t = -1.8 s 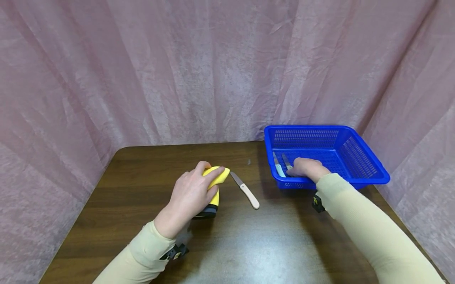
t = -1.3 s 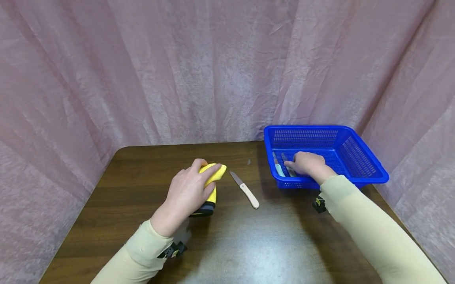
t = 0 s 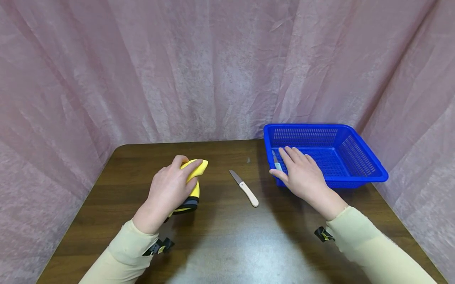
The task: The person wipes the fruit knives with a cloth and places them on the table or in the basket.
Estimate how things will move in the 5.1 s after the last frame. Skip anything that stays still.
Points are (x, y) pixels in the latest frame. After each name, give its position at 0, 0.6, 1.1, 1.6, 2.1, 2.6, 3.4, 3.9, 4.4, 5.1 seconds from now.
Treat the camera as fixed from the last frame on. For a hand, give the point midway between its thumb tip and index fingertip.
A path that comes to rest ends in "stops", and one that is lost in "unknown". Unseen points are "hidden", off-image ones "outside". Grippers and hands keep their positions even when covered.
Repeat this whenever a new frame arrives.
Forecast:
yellow cloth with dark trim: (193, 184) (189, 185) (188, 187) (189, 190) (191, 190) (194, 190) (195, 191) (195, 189) (202, 186) (212, 181)
cream-handled fruit knife: (244, 187) (244, 187) (244, 187) (244, 187) (244, 187) (243, 187) (242, 190) (242, 188) (239, 181) (240, 172)
left hand: (197, 170) (192, 170) (191, 172) (193, 174) (195, 175) (197, 175) (198, 177) (199, 175) (205, 170) (214, 165)

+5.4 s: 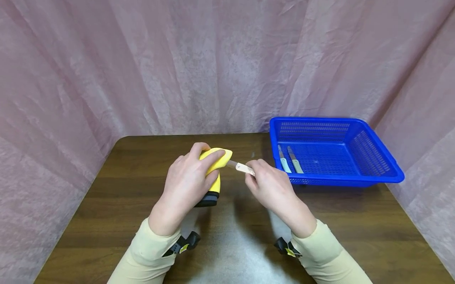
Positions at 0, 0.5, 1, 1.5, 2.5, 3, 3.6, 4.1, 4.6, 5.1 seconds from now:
yellow cloth with dark trim: (215, 177) (215, 178) (218, 182) (219, 183) (216, 182) (213, 180) (209, 178) (207, 176) (204, 175) (200, 173)
left hand: (217, 161) (219, 163) (222, 166) (223, 168) (220, 167) (217, 165) (214, 163) (210, 161) (206, 160) (202, 157)

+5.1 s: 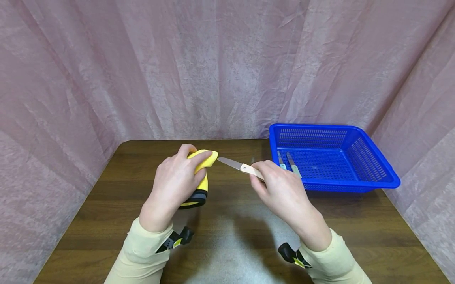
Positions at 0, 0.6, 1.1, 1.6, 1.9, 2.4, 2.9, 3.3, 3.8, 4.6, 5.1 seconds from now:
yellow cloth with dark trim: (202, 176) (214, 182) (221, 188) (220, 189) (220, 188) (217, 187) (213, 185) (211, 183) (208, 181) (203, 179) (202, 176)
left hand: (204, 161) (218, 167) (225, 174) (225, 174) (224, 174) (221, 172) (218, 170) (215, 168) (212, 166) (205, 164) (205, 159)

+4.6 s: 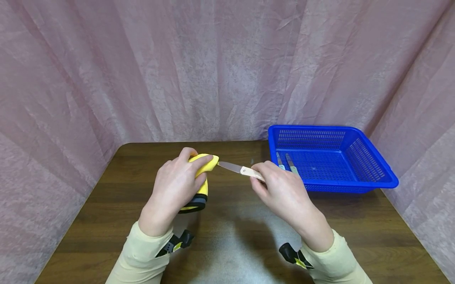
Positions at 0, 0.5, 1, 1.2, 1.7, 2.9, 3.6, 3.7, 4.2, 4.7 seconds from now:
yellow cloth with dark trim: (202, 180) (201, 177) (204, 174) (205, 174) (205, 175) (221, 186) (222, 189) (222, 189) (218, 186) (214, 184)
left hand: (204, 165) (204, 160) (205, 159) (206, 159) (207, 159) (226, 172) (227, 175) (227, 174) (223, 172) (218, 169)

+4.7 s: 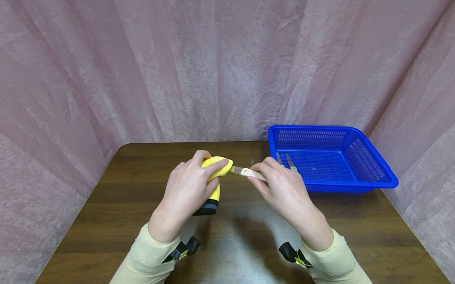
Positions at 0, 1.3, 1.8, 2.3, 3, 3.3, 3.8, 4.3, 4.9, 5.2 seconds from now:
yellow cloth with dark trim: (214, 184) (207, 179) (217, 185) (221, 187) (218, 186) (215, 184) (208, 180) (204, 178) stops
cream-handled fruit knife: (246, 172) (246, 170) (242, 174) (241, 175) (241, 174) (241, 173) (242, 173) (243, 171) (260, 163) (276, 161)
left hand: (218, 169) (211, 163) (222, 170) (226, 174) (223, 173) (219, 170) (212, 166) (208, 162) (207, 160) (208, 164)
right hand: (248, 175) (247, 174) (244, 178) (243, 179) (243, 179) (243, 178) (244, 177) (246, 175) (263, 168) (275, 166)

